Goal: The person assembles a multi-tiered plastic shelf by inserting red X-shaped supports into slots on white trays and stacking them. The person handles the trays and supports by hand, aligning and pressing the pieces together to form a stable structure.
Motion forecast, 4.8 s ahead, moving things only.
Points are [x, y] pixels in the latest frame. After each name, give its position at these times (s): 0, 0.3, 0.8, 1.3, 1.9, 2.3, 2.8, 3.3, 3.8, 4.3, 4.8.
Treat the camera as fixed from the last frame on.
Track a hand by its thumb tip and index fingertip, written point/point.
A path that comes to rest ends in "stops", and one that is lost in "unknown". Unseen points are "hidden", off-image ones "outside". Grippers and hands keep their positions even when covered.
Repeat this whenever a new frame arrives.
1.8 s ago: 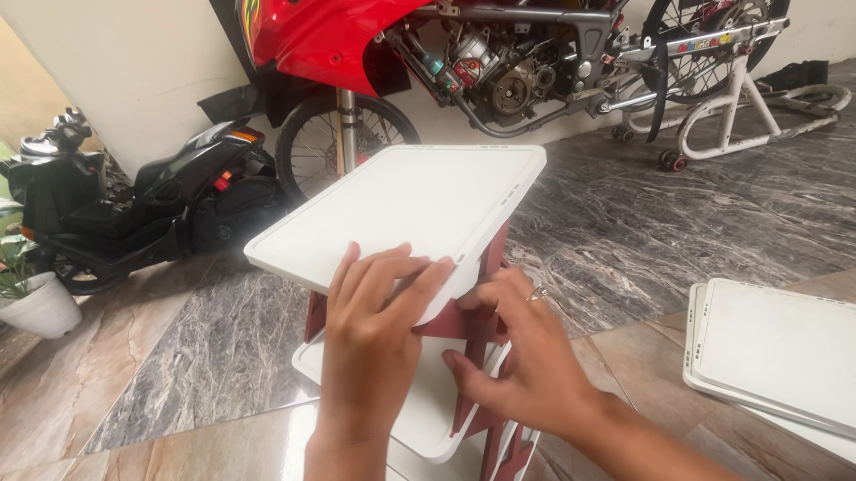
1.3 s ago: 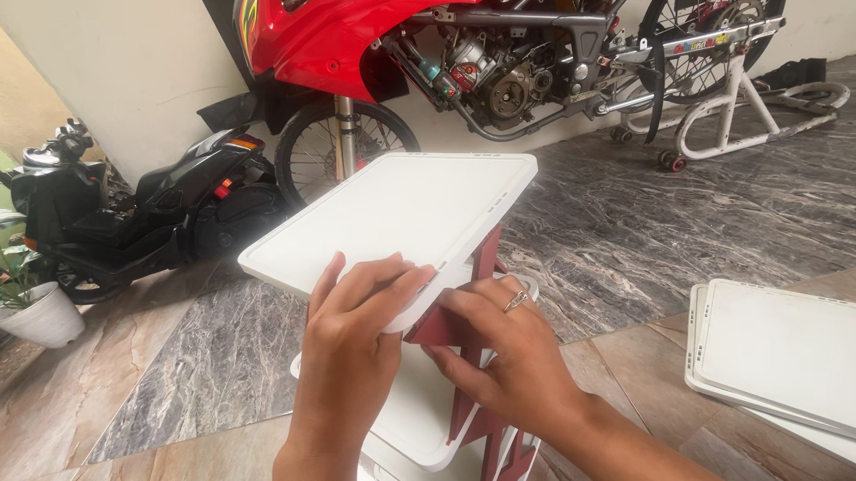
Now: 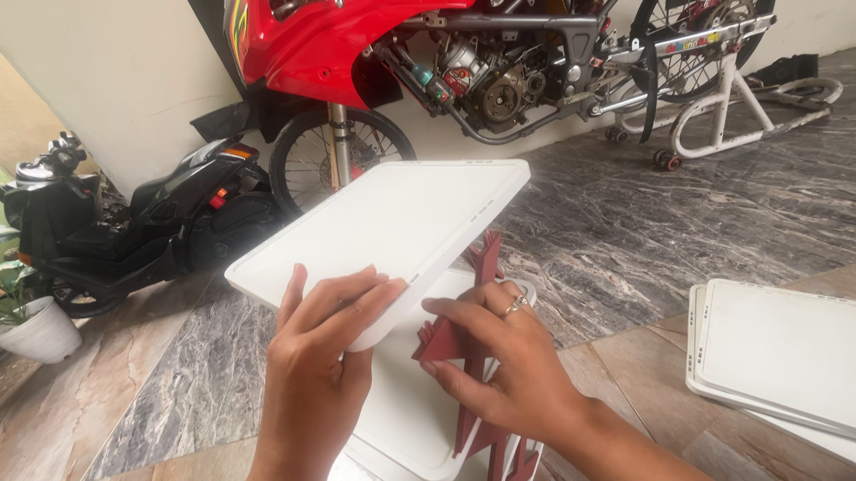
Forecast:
left hand: [368, 323]/[398, 283] [363, 334]/[398, 291] [368, 334]/[397, 292] [368, 341]/[400, 297] [376, 347]/[398, 302] [420, 359]/[417, 271] [473, 304]/[472, 236] [469, 292]/[468, 243] [525, 311]/[523, 269] [519, 396]/[511, 378] [468, 401]/[474, 373]
right hand: [431, 369]/[431, 308] [434, 360]/[439, 301] [428, 359]/[435, 303] [422, 353]/[435, 304] [420, 358]/[436, 309] [507, 285]/[498, 266] [478, 286]/[482, 248] [470, 300]/[479, 262] [505, 307]/[512, 287] [524, 301]/[525, 277] [525, 313]/[529, 287]

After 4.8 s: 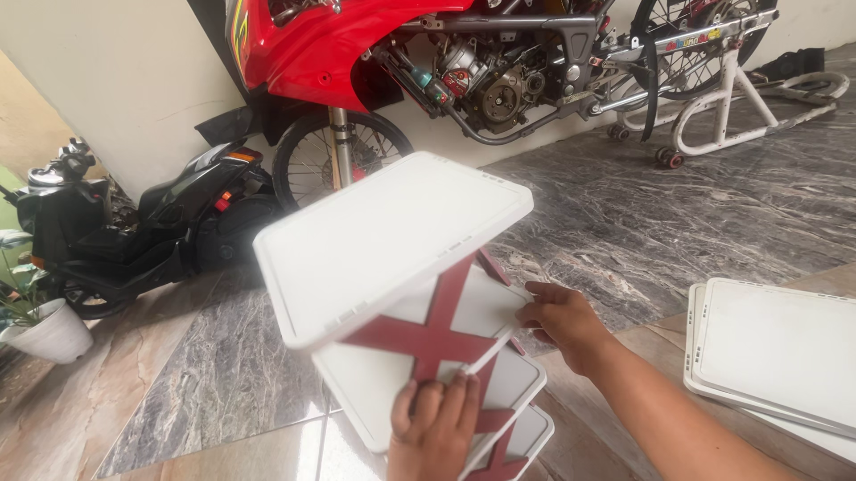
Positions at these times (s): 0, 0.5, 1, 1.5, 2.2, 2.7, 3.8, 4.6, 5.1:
left hand: [462, 402]/[468, 374] [434, 397]/[447, 366] [418, 387]/[421, 376] [402, 379]/[398, 369] [419, 359]/[379, 361] [388, 365]/[356, 350] [355, 376]/[358, 346] [356, 318]/[358, 303] [350, 301]/[363, 295]
right hand: [522, 313]/[527, 287] [522, 325]/[521, 302] [497, 346]/[524, 321] [468, 358]/[491, 332] [434, 369]/[473, 342] [430, 383]/[459, 363] [507, 333]/[531, 282] [477, 300]/[492, 258] [419, 315]/[419, 288]

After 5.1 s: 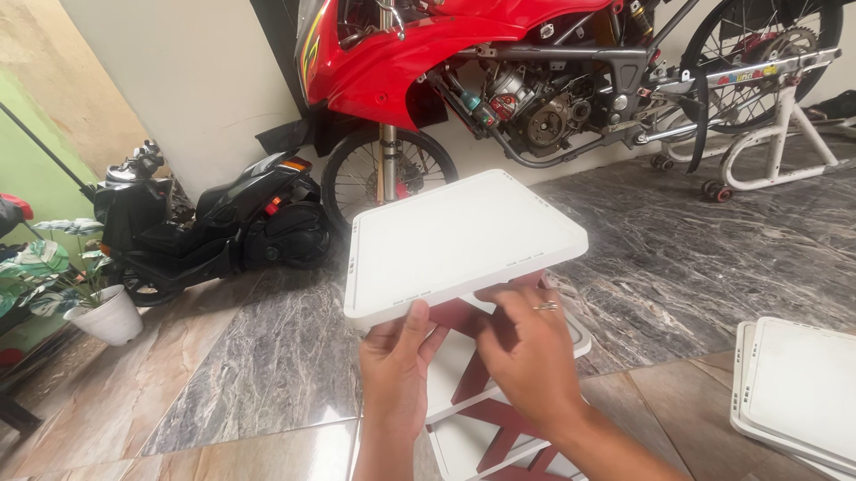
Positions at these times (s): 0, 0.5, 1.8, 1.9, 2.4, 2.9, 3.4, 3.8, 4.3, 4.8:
left hand: [417, 307]/[427, 303] [418, 303]/[425, 295] [407, 303]/[420, 293] [407, 304]/[420, 295] [406, 303]/[415, 290] [405, 302]/[415, 292] [401, 302]/[413, 289] [387, 310]/[391, 307] [394, 303]/[406, 304] [398, 303]/[408, 300]
right hand: [484, 325]/[484, 300] [467, 326]/[462, 298] [464, 334]/[458, 308] [464, 336]/[459, 308] [466, 337]/[458, 306] [461, 335]/[454, 304] stops

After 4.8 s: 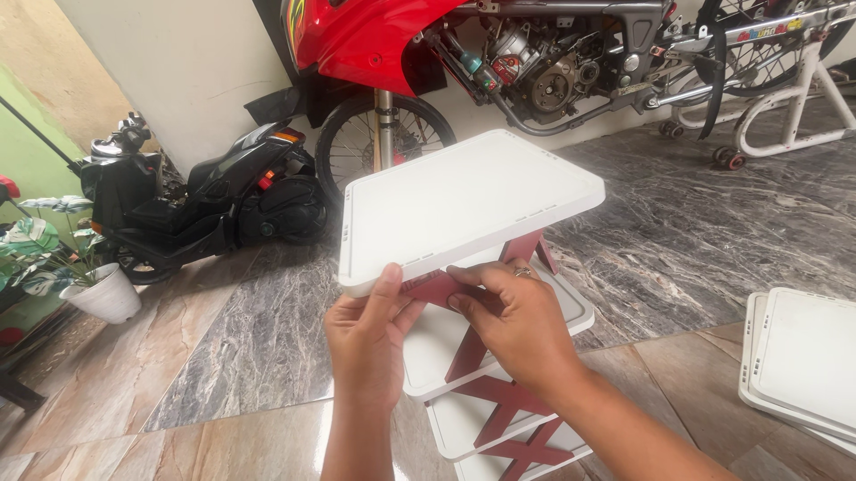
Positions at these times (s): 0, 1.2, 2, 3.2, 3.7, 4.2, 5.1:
right hand: [456, 302]/[451, 272] [456, 303]/[452, 275] [456, 304]/[452, 274] [459, 303]/[452, 274] [454, 310]/[449, 268] [447, 280]/[435, 276] [447, 278]/[438, 282]

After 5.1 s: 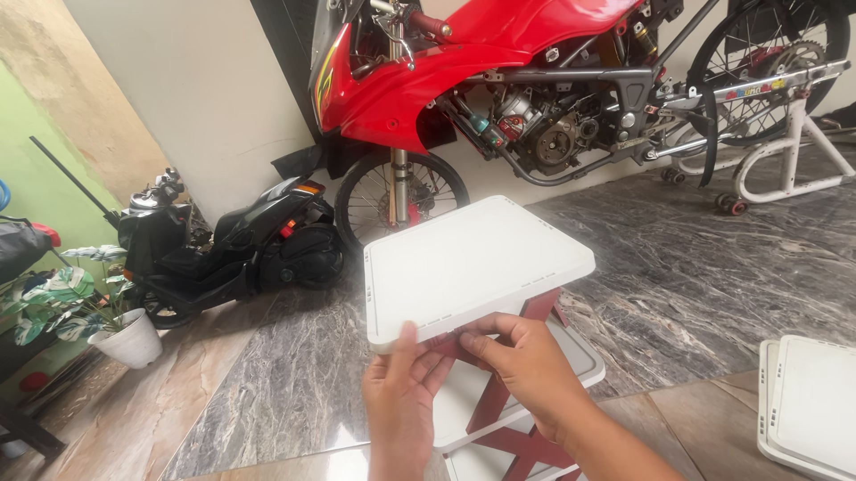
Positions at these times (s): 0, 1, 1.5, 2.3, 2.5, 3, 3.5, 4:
left hand: [406, 330]/[422, 330] [417, 328]/[431, 330] [420, 329]/[431, 332] [449, 349]/[403, 325] [513, 346]/[511, 280] [504, 330]/[508, 283] [502, 332]/[510, 288] [501, 330]/[509, 294]
right hand: [468, 336]/[458, 339] [466, 340]/[460, 340] [466, 336]/[471, 338] [556, 306]/[573, 286] [548, 307]/[555, 287] [544, 311]/[542, 298] [544, 310]/[542, 299] [552, 312]/[539, 308]

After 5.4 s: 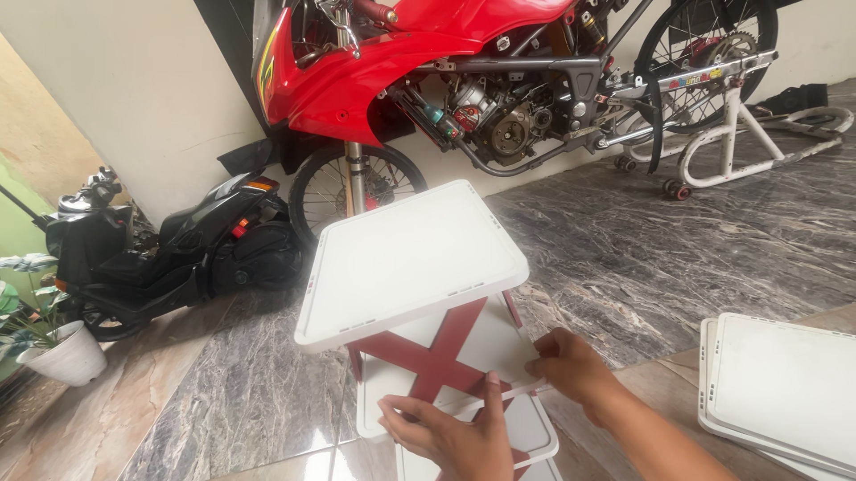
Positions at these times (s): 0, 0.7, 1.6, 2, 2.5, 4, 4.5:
white tiered shelf with red X supports: [425, 321] [406, 325] [412, 330] [420, 341] [425, 344] [424, 341] [421, 338]
left hand: [495, 378]/[383, 398] [434, 390]/[353, 399] [390, 406]/[340, 386] [373, 423]/[351, 381] [361, 417]/[347, 384] [370, 333]/[369, 315] [364, 310]/[371, 301]
right hand: [530, 367]/[533, 354] [468, 409]/[497, 407] [501, 368]/[500, 350] [525, 344]/[521, 341] [515, 345]/[503, 342] [475, 351]/[462, 332] [421, 350]/[424, 327]

